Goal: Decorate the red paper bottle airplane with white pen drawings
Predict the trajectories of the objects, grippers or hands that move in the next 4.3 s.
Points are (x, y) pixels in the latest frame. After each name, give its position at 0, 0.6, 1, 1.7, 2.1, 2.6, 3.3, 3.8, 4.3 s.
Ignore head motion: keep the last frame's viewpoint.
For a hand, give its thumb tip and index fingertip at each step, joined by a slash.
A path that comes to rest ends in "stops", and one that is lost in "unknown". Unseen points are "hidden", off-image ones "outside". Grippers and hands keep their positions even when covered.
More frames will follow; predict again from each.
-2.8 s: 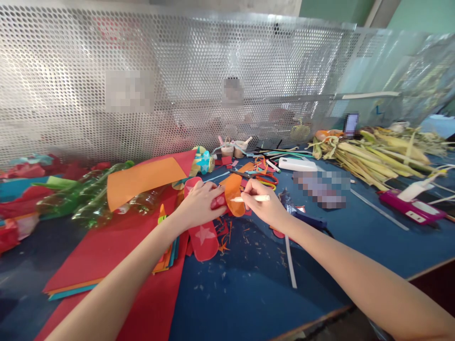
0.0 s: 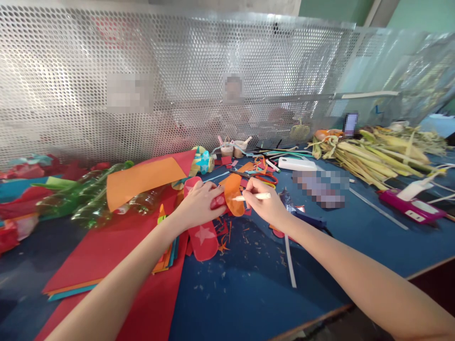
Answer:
right hand: (244, 193)/(250, 197) (250, 187)/(256, 194) stops

